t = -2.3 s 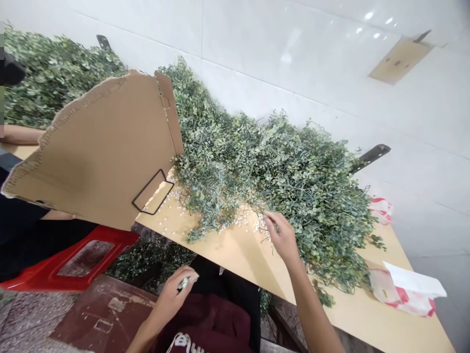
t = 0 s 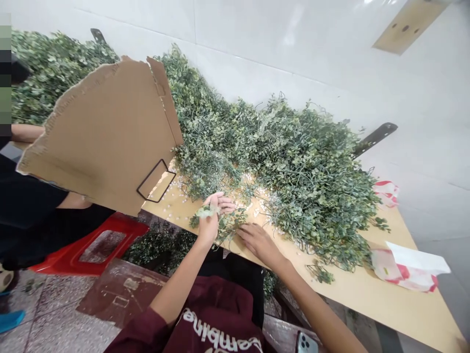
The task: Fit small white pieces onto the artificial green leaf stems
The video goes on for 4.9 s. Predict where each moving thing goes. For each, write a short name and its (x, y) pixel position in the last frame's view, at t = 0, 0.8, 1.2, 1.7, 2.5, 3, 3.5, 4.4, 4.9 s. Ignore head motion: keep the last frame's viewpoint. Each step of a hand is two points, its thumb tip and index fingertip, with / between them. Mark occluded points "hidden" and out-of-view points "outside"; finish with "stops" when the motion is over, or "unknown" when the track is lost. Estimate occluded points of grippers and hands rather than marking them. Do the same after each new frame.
green leaf sprig with white tips: (213, 213) (152, 220) (173, 218) (168, 221) (219, 245) (238, 249) (228, 241) (244, 244) (247, 238)
left hand: (218, 195)/(223, 194) (151, 198)/(163, 200) (177, 199)/(188, 205) (182, 202)/(184, 205) (211, 243)/(212, 240) (231, 246)/(234, 249) (225, 241)/(231, 251) (240, 254)/(238, 272) (245, 236)/(243, 232)
right hand: (245, 239)/(235, 231) (303, 164)/(296, 160) (234, 236)/(235, 208) (245, 249)/(251, 261) (257, 210)/(254, 209) (244, 212)/(248, 204) (251, 213)/(250, 217) (248, 249)/(245, 256) (253, 239)/(251, 246)

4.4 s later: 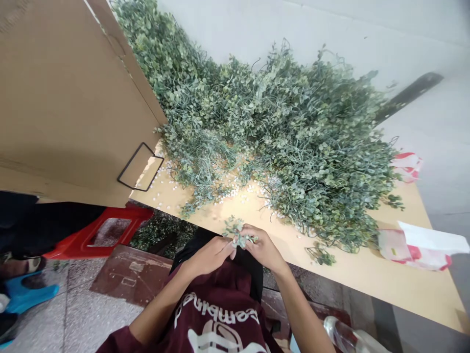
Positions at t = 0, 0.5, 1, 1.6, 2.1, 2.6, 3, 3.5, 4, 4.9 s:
green leaf sprig with white tips: (237, 233) (240, 227) (234, 228) (235, 227) (234, 228) (233, 229) (233, 228) (233, 227) (233, 223) (237, 215)
small white plastic piece: hidden hidden (267, 216) (249, 217) (247, 218) (246, 218) (244, 218) (244, 216) (242, 211) hidden
left hand: (233, 243)/(232, 261) (237, 226)/(235, 221) (230, 214)/(234, 218) (243, 219)/(246, 218) (241, 216)/(239, 222) (241, 217)/(240, 223) (240, 216)/(240, 222) (240, 215)/(240, 221) (239, 214)/(241, 217) (242, 212)/(243, 211)
right hand: (240, 239)/(237, 245) (246, 228)/(245, 235) (269, 216)/(266, 218) (249, 216)/(249, 221) (247, 216)/(246, 221) (247, 216)/(246, 221) (244, 216)/(244, 221) (246, 216)/(246, 215) (245, 209)/(242, 210) (249, 204)/(249, 208)

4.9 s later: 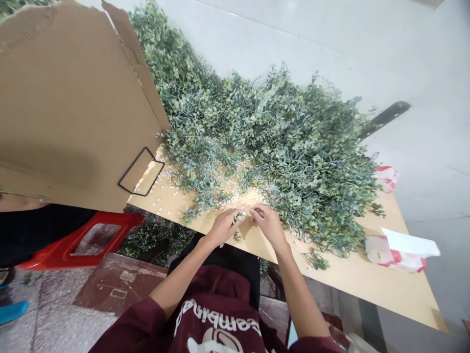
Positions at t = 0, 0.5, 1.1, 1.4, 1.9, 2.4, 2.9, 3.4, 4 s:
right hand: (250, 211)/(250, 214) (249, 220)/(248, 225) (250, 219)/(249, 225) (250, 220)/(249, 224) (249, 219)/(249, 224) (249, 219)/(248, 224) stops

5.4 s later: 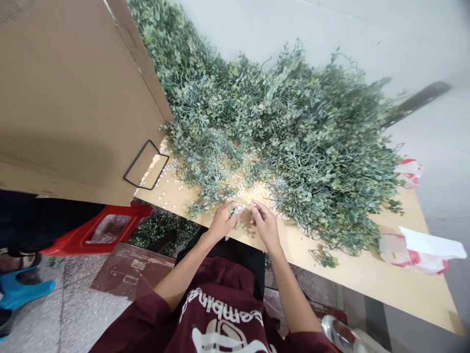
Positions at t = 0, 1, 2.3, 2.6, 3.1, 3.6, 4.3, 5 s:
green leaf sprig with white tips: (235, 212) (239, 226) (244, 235) (246, 239) (244, 244) (243, 255) (242, 269) (241, 258)
left hand: (240, 209)/(243, 213) (248, 224)/(247, 227) (253, 232)/(250, 237) (257, 235)/(251, 243) (260, 242)/(259, 251) (261, 254)/(258, 260) (261, 270)/(257, 269) (255, 254)/(252, 260)
right hand: (255, 209)/(251, 201) (262, 227)/(259, 223) (260, 227)/(258, 231) (260, 230)/(259, 234) (266, 240)/(264, 244) (268, 249)/(263, 253) (268, 261)/(263, 264) (265, 257)/(261, 251)

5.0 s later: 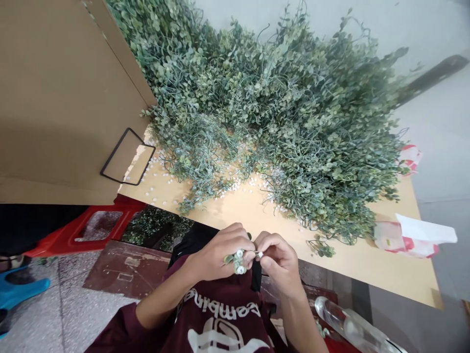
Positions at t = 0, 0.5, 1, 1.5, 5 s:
green leaf sprig with white tips: (237, 261) (239, 255) (250, 222) (245, 227) (190, 225)
left hand: (252, 257)/(249, 261) (254, 251)/(252, 255) (255, 220)/(255, 225) (246, 225)/(247, 231) (191, 228)/(190, 221)
right hand: (263, 258)/(259, 250) (261, 249)/(261, 247) (262, 221)/(261, 220) (254, 225)/(254, 229) unknown

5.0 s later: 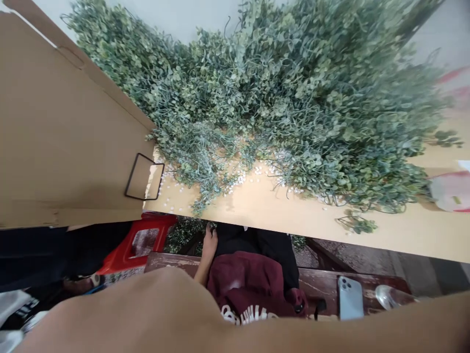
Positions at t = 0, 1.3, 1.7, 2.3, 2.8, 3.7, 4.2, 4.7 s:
bunch of pale green leaf stems: (204, 165) (204, 165) (201, 158) (210, 138) (245, 75) (250, 69) (235, 87) (219, 114)
left hand: (213, 229)/(212, 223) (214, 230)/(208, 220) (213, 230)/(211, 221) (213, 230)/(213, 222) (219, 242)/(228, 236) (209, 108)/(214, 96) (196, 92)/(209, 75) (196, 115)/(195, 109)

